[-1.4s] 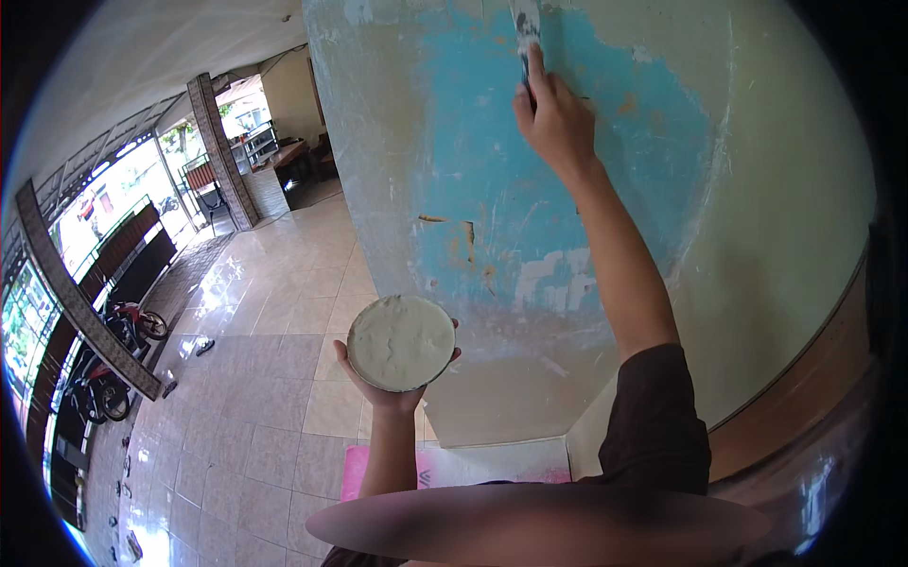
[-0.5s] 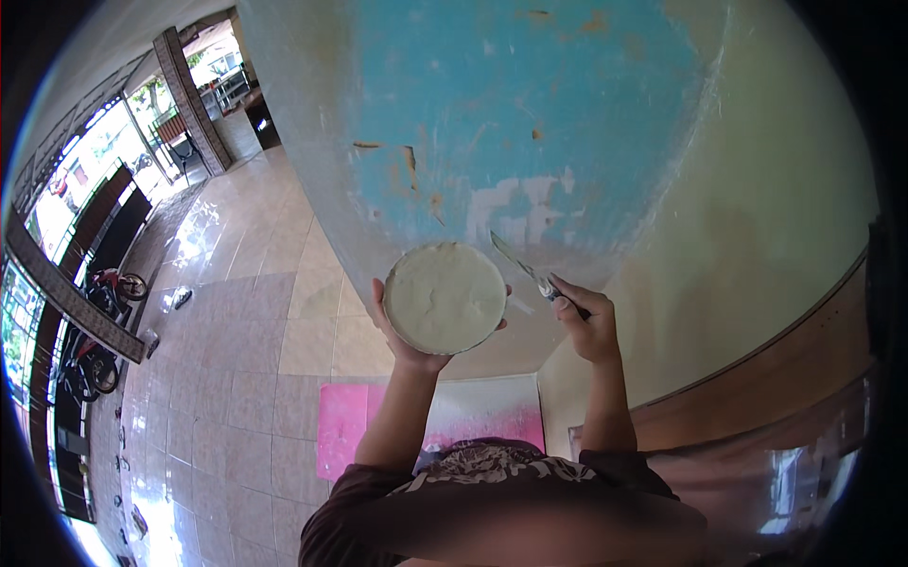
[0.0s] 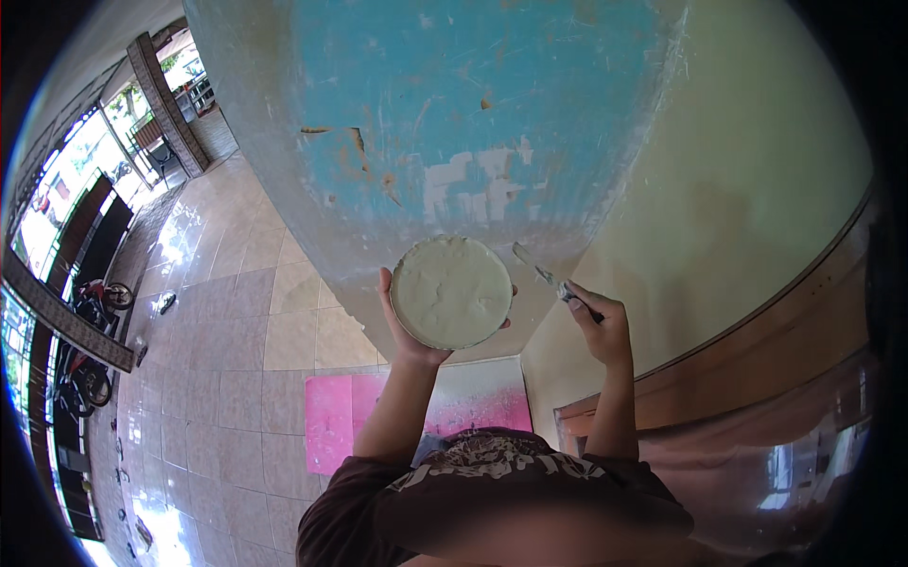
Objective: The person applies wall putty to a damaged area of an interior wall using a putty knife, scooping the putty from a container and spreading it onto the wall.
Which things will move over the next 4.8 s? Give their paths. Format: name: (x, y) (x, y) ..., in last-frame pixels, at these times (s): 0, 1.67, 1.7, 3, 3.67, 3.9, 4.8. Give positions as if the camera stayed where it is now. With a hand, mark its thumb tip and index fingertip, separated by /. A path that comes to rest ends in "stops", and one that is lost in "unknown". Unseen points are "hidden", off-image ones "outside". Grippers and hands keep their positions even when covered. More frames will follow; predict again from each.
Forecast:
putty knife with black and red handle: (559, 286) (555, 312) (558, 311) (545, 300) (554, 291) (553, 294) (555, 283)
left hand: (381, 270)/(454, 244) (359, 293)/(439, 245) (359, 294)/(440, 245) unknown
right hand: (568, 302)/(566, 281) (587, 326)/(574, 302) (587, 325)/(575, 302) (580, 310)/(562, 288) (584, 302)/(568, 281) (583, 306)/(568, 286) (586, 294)/(572, 274)

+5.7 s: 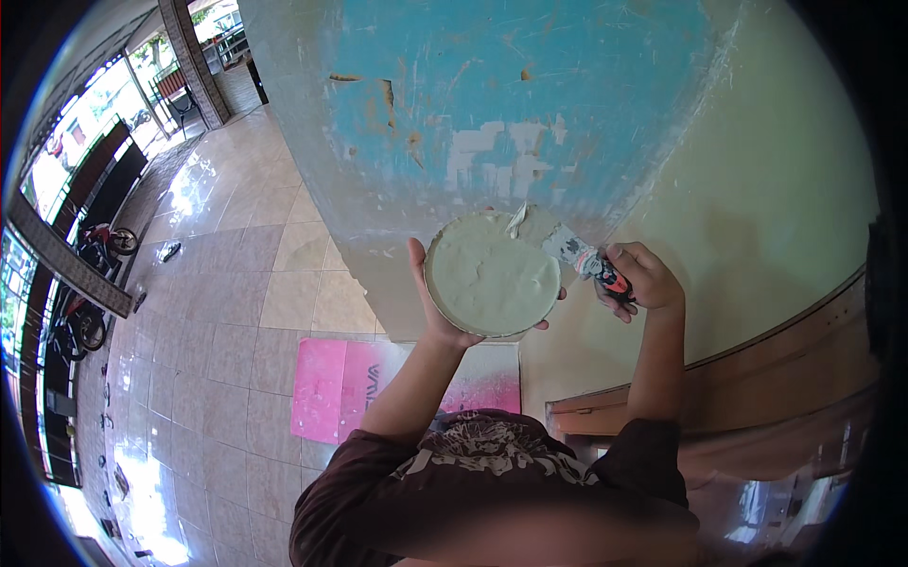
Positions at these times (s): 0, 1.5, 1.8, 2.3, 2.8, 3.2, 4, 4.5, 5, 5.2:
round container of putty: (492, 274) (320, 79) (254, 112) (236, 130) (230, 135) (230, 143) hidden hidden (230, 154) (236, 149)
putty knife with black and red handle: (576, 252) outside outside outside outside outside outside outside outside outside
left hand: (408, 238)/(500, 211) (231, 90)/(336, 30) (179, 139)/(259, 60) (166, 151)/(248, 78) (160, 154)/(244, 82) (163, 162)/(240, 91) unknown
right hand: (609, 244)/(584, 273) (430, 20)/outside outside outside outside outside outside outside outside outside

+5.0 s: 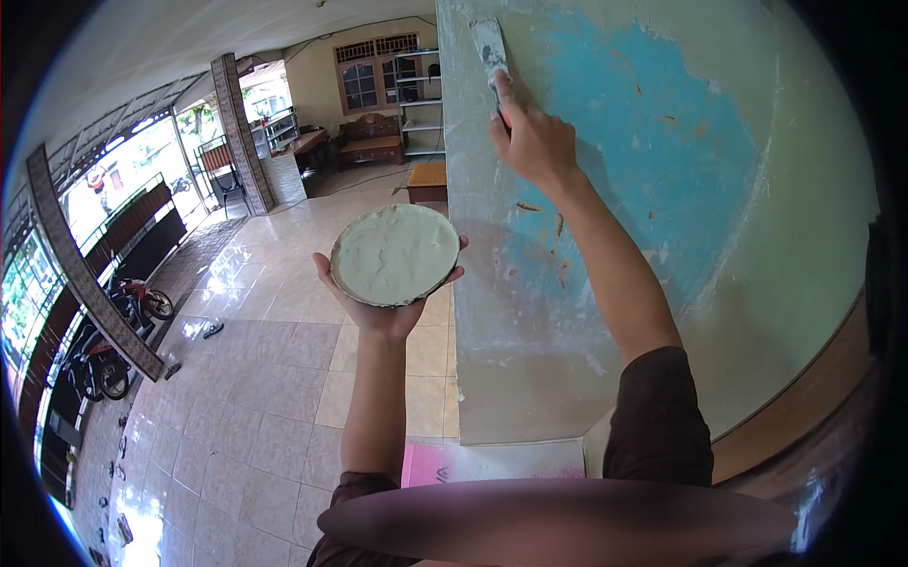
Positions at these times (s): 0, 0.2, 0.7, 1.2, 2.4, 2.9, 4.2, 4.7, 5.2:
round container of putty: (394, 255) (401, 252) (405, 255) hidden (525, 346) (560, 348) (591, 345) (587, 346) (581, 346)
putty knife with black and red handle: (497, 71) (500, 9) (501, 18) (492, 18) (612, 358) (650, 356) (671, 365) (673, 363) (679, 346)
right hand: (495, 113)/(497, 68) (498, 56)/(504, 15) (500, 61)/(503, 21) (490, 62)/(493, 23) (619, 370)/(617, 346) (661, 373)/(661, 345) (692, 375)/(679, 357) (693, 372)/(682, 352) (704, 356)/(691, 338)

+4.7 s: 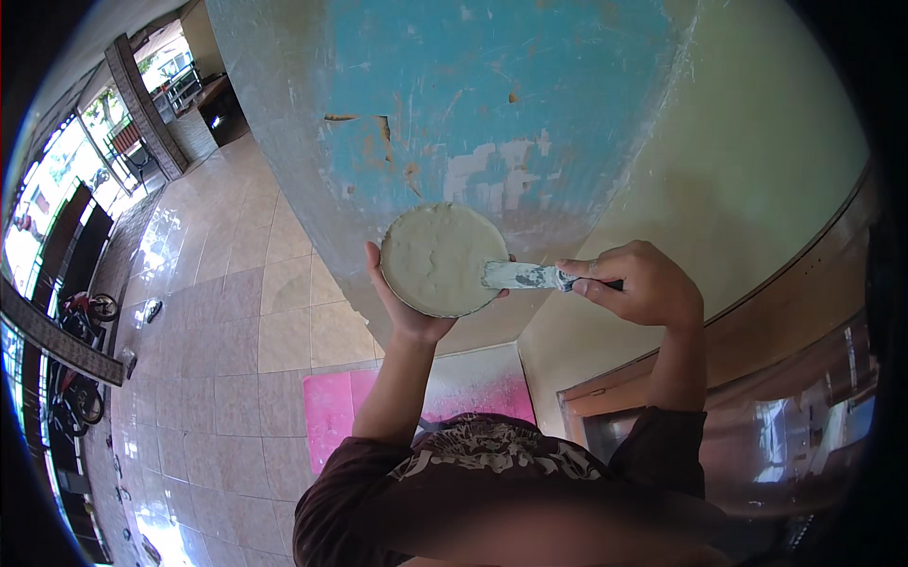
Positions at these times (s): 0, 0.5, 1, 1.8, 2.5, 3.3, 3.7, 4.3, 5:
round container of putty: (443, 261) (438, 261) (435, 256) (437, 253) (453, 233) (436, 201) (370, 188) (239, 244) (239, 244)
putty knife with black and red handle: (550, 278) (555, 257) (545, 254) (545, 247) (546, 214) (550, 166) (481, 121) outside outside
left hand: (365, 245)/(438, 213) (358, 246)/(427, 210) (356, 245)/(428, 208) (358, 233)/(441, 199) (364, 211)/(452, 176) (339, 185)/(431, 139) (276, 185)/(373, 123) (170, 268)/(234, 188) (176, 265)/(235, 192)
right hand: (580, 288)/(562, 264) (591, 270)/(572, 247) (576, 263)/(560, 241) (571, 249)/(542, 238) (570, 239)/(565, 196) (567, 197)/(567, 154) (507, 136)/(479, 118) outside (326, 1)/outside

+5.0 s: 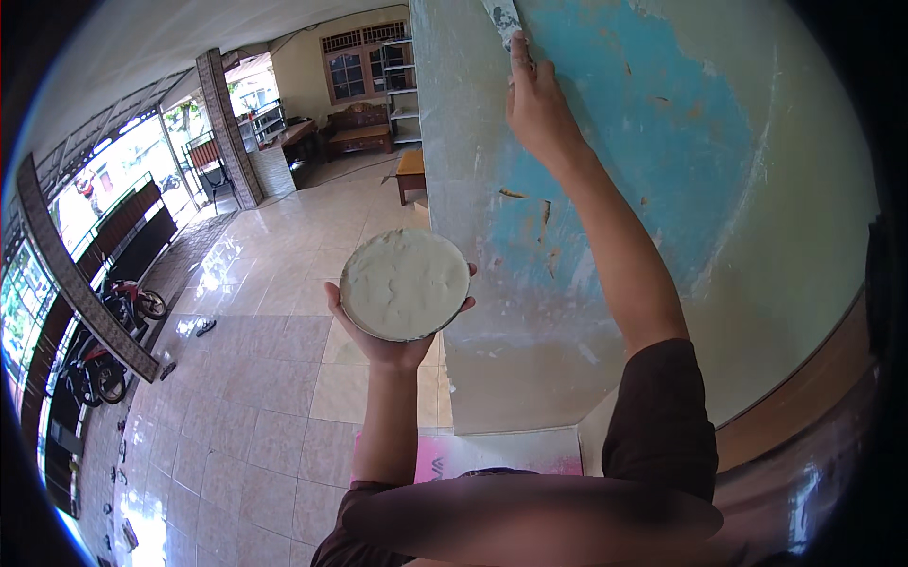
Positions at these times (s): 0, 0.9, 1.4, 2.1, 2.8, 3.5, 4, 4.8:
round container of putty: (404, 285) (398, 291) (394, 295) (389, 302) (386, 298) (389, 305) (392, 298) (380, 301)
putty knife with black and red handle: (511, 34) (504, 41) (508, 30) (503, 47) (495, 2) (507, 27) (497, 5) (491, 27)
left hand: (325, 286)/(407, 234) (321, 294)/(402, 243) (315, 300)/(393, 247) (309, 309)/(388, 254) (308, 306)/(387, 250) (309, 311)/(388, 257) (312, 302)/(394, 249) (303, 305)/(381, 251)
right hand: (511, 81)/(516, 35) (502, 76)/(504, 34) (507, 75)/(509, 36) (501, 87)/(502, 45) (496, 40)/(500, 3) (508, 70)/(507, 29) (500, 43)/(501, 2) (491, 69)/(490, 26)

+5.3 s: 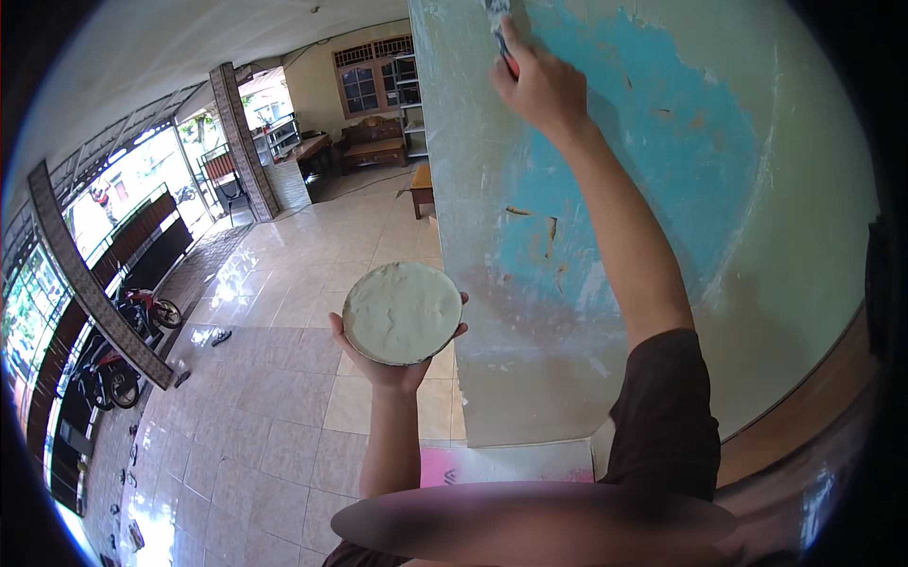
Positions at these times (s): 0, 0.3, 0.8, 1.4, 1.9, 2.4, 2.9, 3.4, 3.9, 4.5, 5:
round container of putty: (402, 313) (403, 313) (404, 319) (493, 332) (583, 354) (592, 364) (588, 358) (589, 355) (589, 356) (591, 341) hidden
putty knife with black and red handle: (498, 20) (513, 73) (502, 67) (602, 299) (647, 361) (669, 362) (670, 368) (670, 361) (676, 352) (680, 339) (679, 338)
left hand: (327, 318)/(404, 268) (329, 314)/(407, 266) (329, 321)/(405, 274) (416, 318)/(497, 282) (523, 323)/(587, 308) (533, 341)/(594, 320) (530, 350)/(575, 320) (529, 346)/(580, 315) (524, 349)/(579, 315) (531, 333)/(580, 298) unknown
right hand: (499, 65)/(500, 25) (511, 110)/(511, 70) (503, 107)/(501, 66) (616, 321)/(604, 290) (654, 375)/(651, 356) (674, 375)/(675, 358) (688, 382)/(683, 364) (690, 371)/(682, 355) (695, 359)/(686, 344) (699, 348)/(691, 330) (700, 344)/(690, 328)

